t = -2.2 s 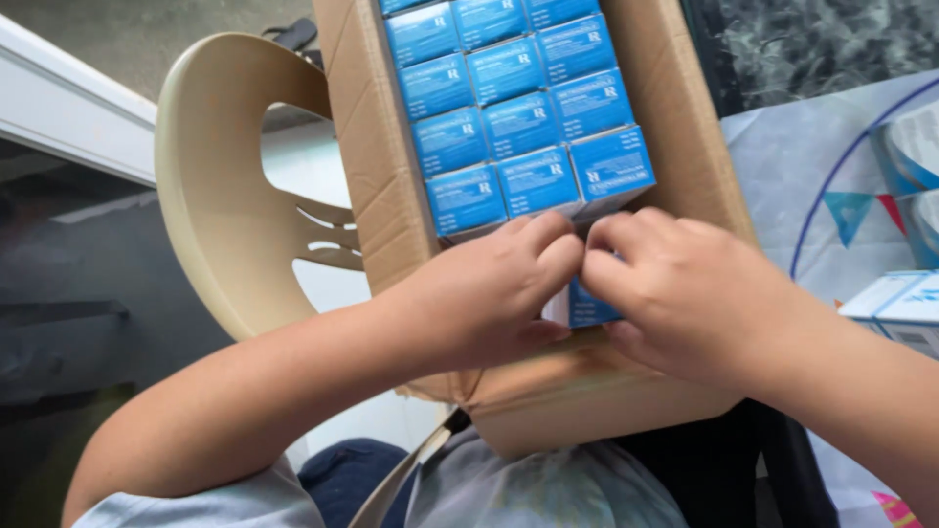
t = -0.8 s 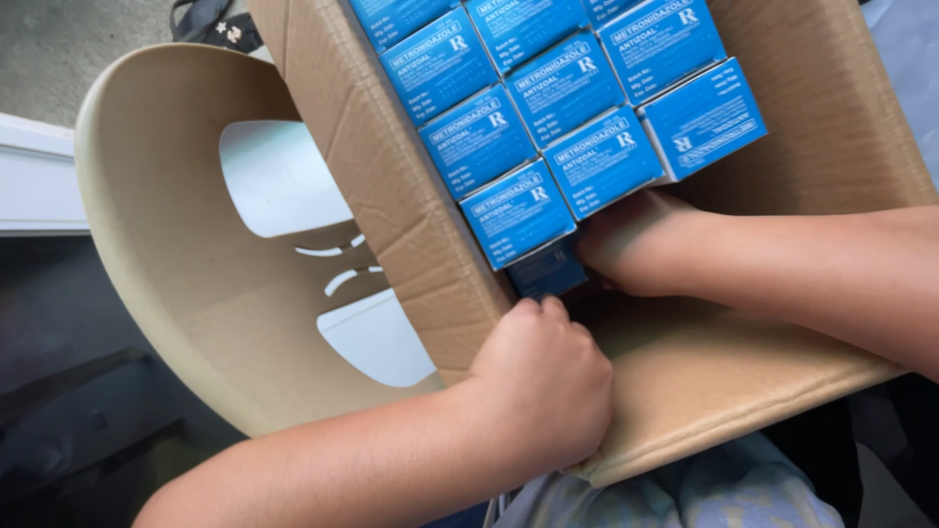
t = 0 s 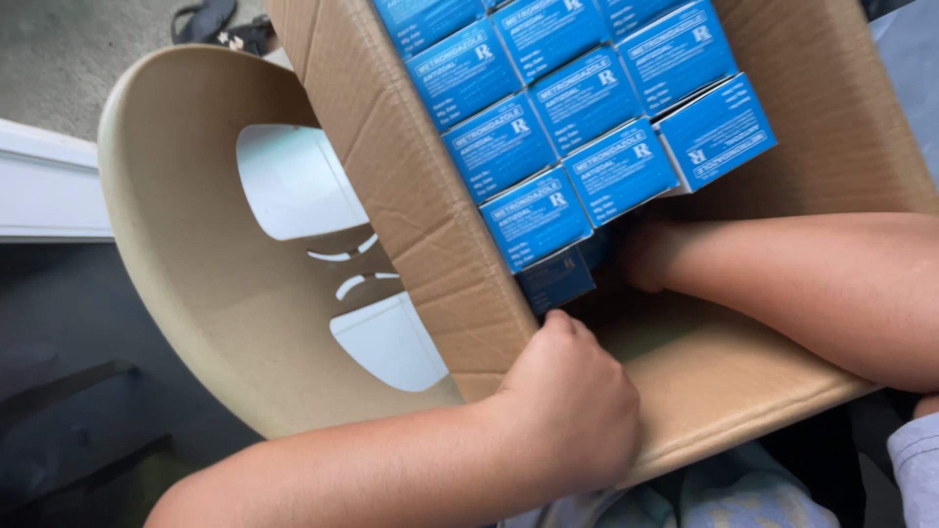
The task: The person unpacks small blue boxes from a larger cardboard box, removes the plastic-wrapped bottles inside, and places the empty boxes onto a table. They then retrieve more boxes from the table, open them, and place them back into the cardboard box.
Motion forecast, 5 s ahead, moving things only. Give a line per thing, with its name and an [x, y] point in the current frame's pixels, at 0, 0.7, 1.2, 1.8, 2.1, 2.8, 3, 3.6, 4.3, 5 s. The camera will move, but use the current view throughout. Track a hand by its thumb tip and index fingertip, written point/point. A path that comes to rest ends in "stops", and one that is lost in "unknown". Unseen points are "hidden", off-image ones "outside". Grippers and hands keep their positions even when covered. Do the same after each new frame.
left hand: [603, 429]/[574, 415] [803, 428]/[806, 388] outside outside outside outside outside outside outside outside
right hand: [637, 305]/[626, 289] [847, 372]/[828, 359] outside outside outside outside outside outside outside outside

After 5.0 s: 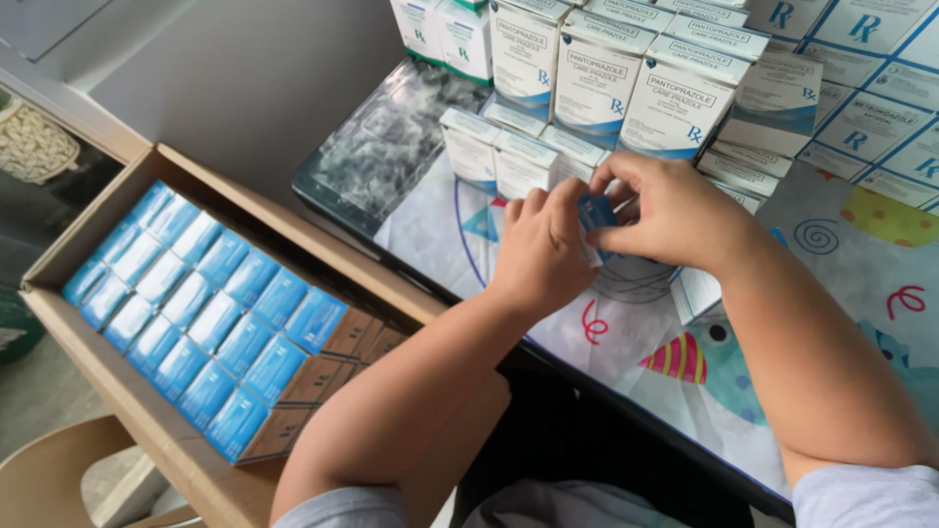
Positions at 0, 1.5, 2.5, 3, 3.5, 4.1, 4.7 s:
small blue and white medicine box: [596, 227] [592, 220] [611, 253] [597, 261] [592, 245] [582, 237] [582, 232]
left hand: [587, 253]/[580, 187] [594, 286]/[548, 162] [596, 308]/[594, 208] [596, 305]/[584, 218] [597, 291]/[569, 218] [593, 289]/[569, 215] [593, 274]/[544, 201]
right hand: [593, 241]/[592, 199] [578, 257]/[613, 178] [632, 211]/[618, 170] [605, 237]/[600, 224] [594, 253]/[597, 236] [598, 257]/[605, 242] [758, 88]/[733, 104]

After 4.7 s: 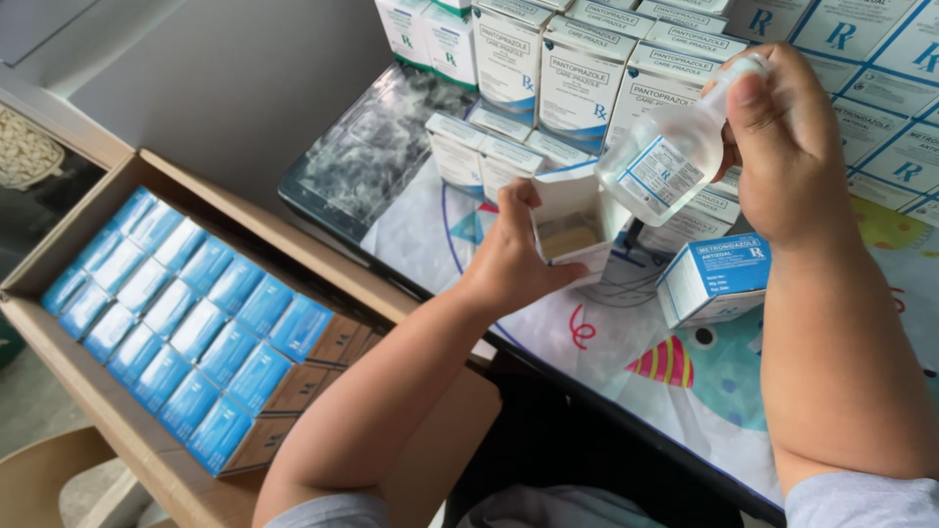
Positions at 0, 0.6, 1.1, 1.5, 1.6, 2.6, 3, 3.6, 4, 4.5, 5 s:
small blue and white medicine box: [572, 230] [577, 226] [578, 228] [582, 242] [578, 242] [571, 246] [578, 252] [577, 255] [577, 253] [584, 250] [586, 261]
clear plastic-wrapped bottle: [668, 155] [687, 101] [677, 65] [587, 219] [580, 223] hidden hidden hidden hidden hidden hidden
left hand: [584, 273]/[535, 200] [583, 273]/[545, 171] [586, 272]/[546, 171] [585, 277]/[545, 199] [585, 278]/[546, 199] [563, 234]/[545, 173] [551, 240]/[562, 216] [578, 246]/[573, 221] [573, 244]/[571, 233] [578, 271]/[574, 226] [591, 283]/[578, 246]
right hand: [744, 84]/[720, 102] [804, 59]/[748, 95] [766, 71]/[725, 95] [631, 205]/[624, 193] [623, 219]/[612, 212] [589, 228]/[602, 211] [616, 240]/[584, 210] [602, 241]/[593, 216] [600, 246]/[595, 224] [604, 248]/[598, 230] [607, 268]/[597, 247]

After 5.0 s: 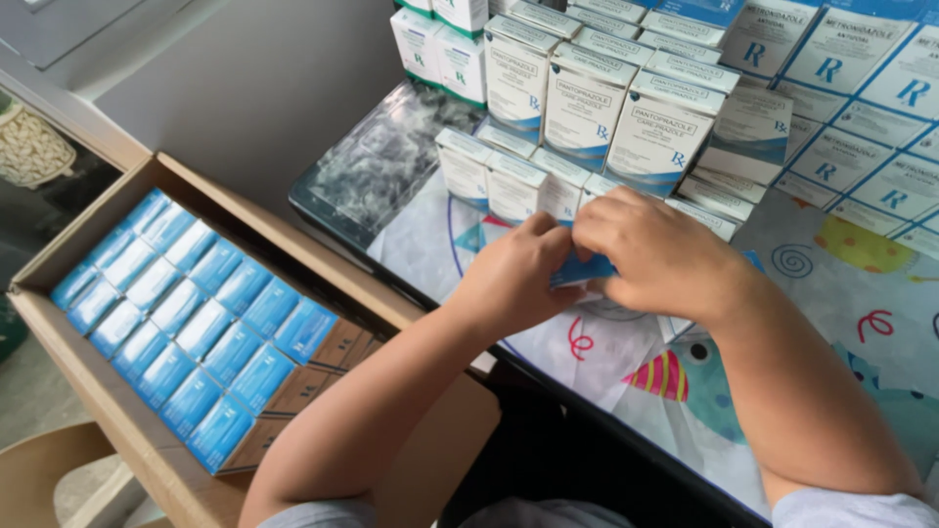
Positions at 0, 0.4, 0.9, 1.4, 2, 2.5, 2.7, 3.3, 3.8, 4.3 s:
small blue and white medicine box: [584, 273] [553, 278] [388, 355] [342, 417] [341, 427] hidden hidden hidden hidden hidden
small blue and white medicine box: [690, 315] [690, 315] [690, 315] [690, 315] [690, 315] [690, 315] [690, 315] [690, 315] [747, 294] [744, 290]
left hand: [588, 295]/[577, 258] [562, 309]/[544, 271] [391, 386]/[363, 318] [307, 437]/[304, 407] [335, 512]/[342, 514] [355, 499]/[351, 484] [363, 455]/[365, 440] [596, 341]/[612, 276] [714, 347]/[676, 281] [698, 327]/[703, 272]
right hand: [604, 281]/[595, 260] [583, 303]/[565, 262] [421, 364]/[396, 327] [379, 415]/[340, 391] [368, 401]/[365, 399] [358, 405]/[364, 404] [344, 384]/[350, 380] [601, 238]/[592, 209] [744, 318]/[719, 261] [722, 302]/[708, 269]

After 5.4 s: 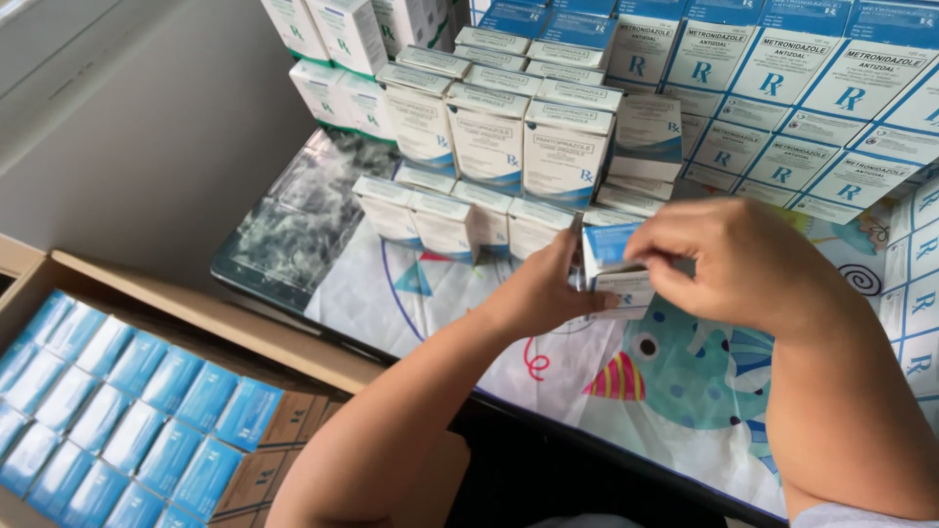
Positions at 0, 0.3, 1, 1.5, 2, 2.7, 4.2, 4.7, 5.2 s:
small blue and white medicine box: [618, 271] [638, 287] [625, 304] [618, 306] [620, 301] [620, 302] [618, 289] [623, 292] [628, 290]
clear plastic-wrapped bottle: hidden hidden hidden [618, 296] [618, 296] [658, 234] hidden hidden hidden
left hand: [615, 305]/[592, 240] [612, 327]/[607, 261] [606, 339]/[617, 268] [601, 333]/[582, 279] [598, 331]/[577, 281] [595, 323]/[572, 277] [604, 314]/[602, 282] [603, 302]/[590, 279] [600, 309]/[615, 287]
right hand: [654, 248]/[645, 241] [643, 295]/[621, 245] [637, 245]/[637, 233] [629, 291]/[622, 269] [647, 303]/[630, 280] [688, 194]/[692, 184] [654, 280]/[647, 260] [640, 302]/[630, 250] [635, 302]/[627, 264]

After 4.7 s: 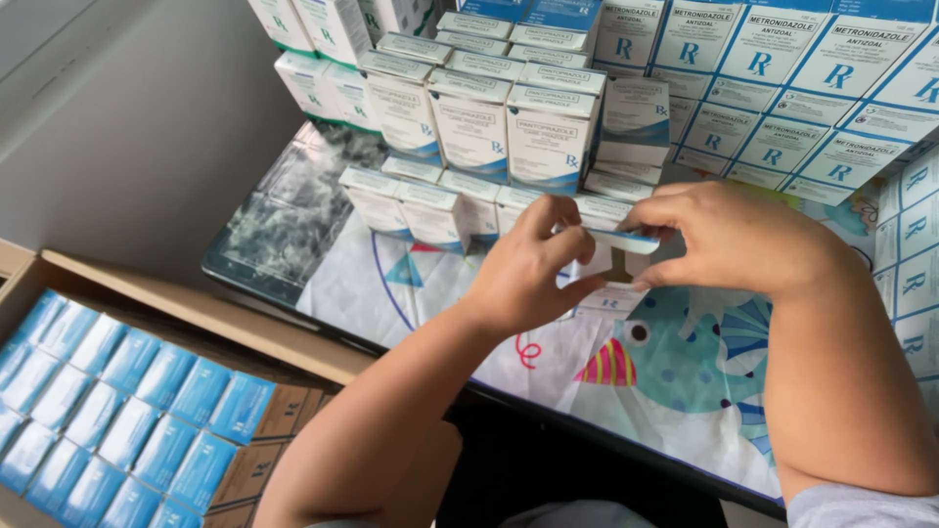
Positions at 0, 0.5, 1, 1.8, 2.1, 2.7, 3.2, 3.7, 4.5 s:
small blue and white medicine box: [616, 274] [621, 273] [615, 282] [609, 269] [594, 282] [256, 465] [322, 453] outside hidden
left hand: [597, 285]/[582, 262] [594, 293]/[608, 270] [601, 277]/[605, 267] [601, 292]/[617, 269] [565, 306]/[588, 282] [264, 508]/[221, 468] outside outside outside
right hand: [633, 284]/[623, 233] [628, 284]/[620, 247] [630, 282]/[619, 246] [616, 290]/[619, 260] [602, 317]/[596, 275] [301, 463]/[230, 431] [336, 429]/[323, 426] outside [340, 519]/[345, 520]

